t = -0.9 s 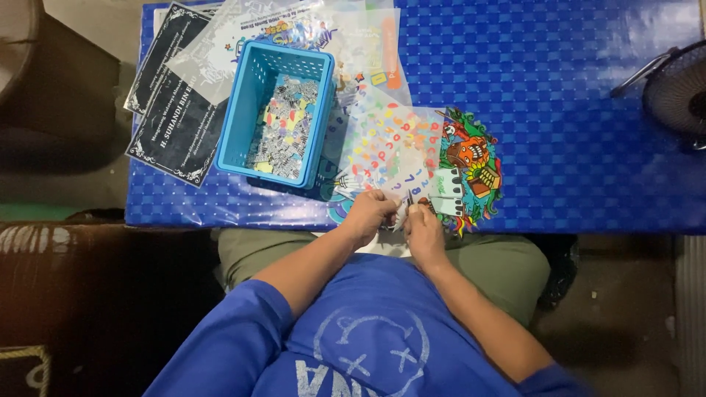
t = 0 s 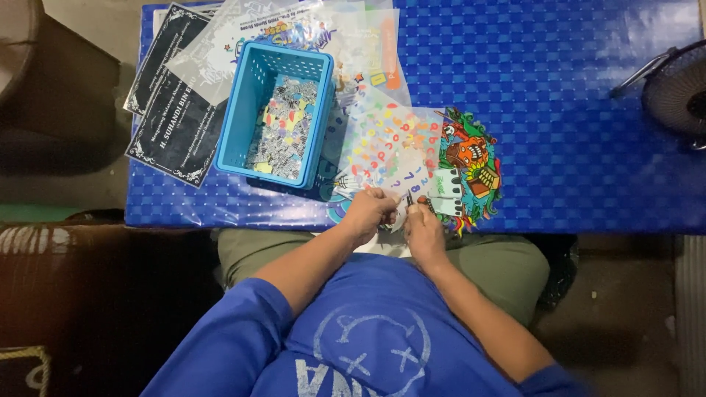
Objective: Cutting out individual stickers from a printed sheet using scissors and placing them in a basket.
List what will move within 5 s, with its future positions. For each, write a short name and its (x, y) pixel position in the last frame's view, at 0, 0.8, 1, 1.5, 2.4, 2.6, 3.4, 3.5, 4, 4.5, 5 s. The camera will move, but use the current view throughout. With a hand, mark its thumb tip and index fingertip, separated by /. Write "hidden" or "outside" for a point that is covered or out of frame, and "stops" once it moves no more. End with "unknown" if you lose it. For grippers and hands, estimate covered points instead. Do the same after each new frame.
left hand: (397, 205)/(394, 207) (393, 201)/(391, 206) (390, 201)/(389, 206) (390, 202)/(387, 204) (389, 186)/(385, 188) (389, 190)/(385, 191) (391, 196)/(385, 199) (394, 198)/(389, 204) (395, 198)/(392, 205) (390, 198)/(385, 199) (387, 199)/(388, 200)
right hand: (416, 208)/(406, 223) (411, 211)/(398, 218) (410, 211)/(399, 219) (408, 212)/(397, 223) (409, 211)/(397, 222) (407, 212)/(396, 226) (407, 214)/(394, 227) (408, 212)/(395, 224) (410, 211)/(397, 222) (406, 215)/(394, 224) (404, 217)/(393, 229)

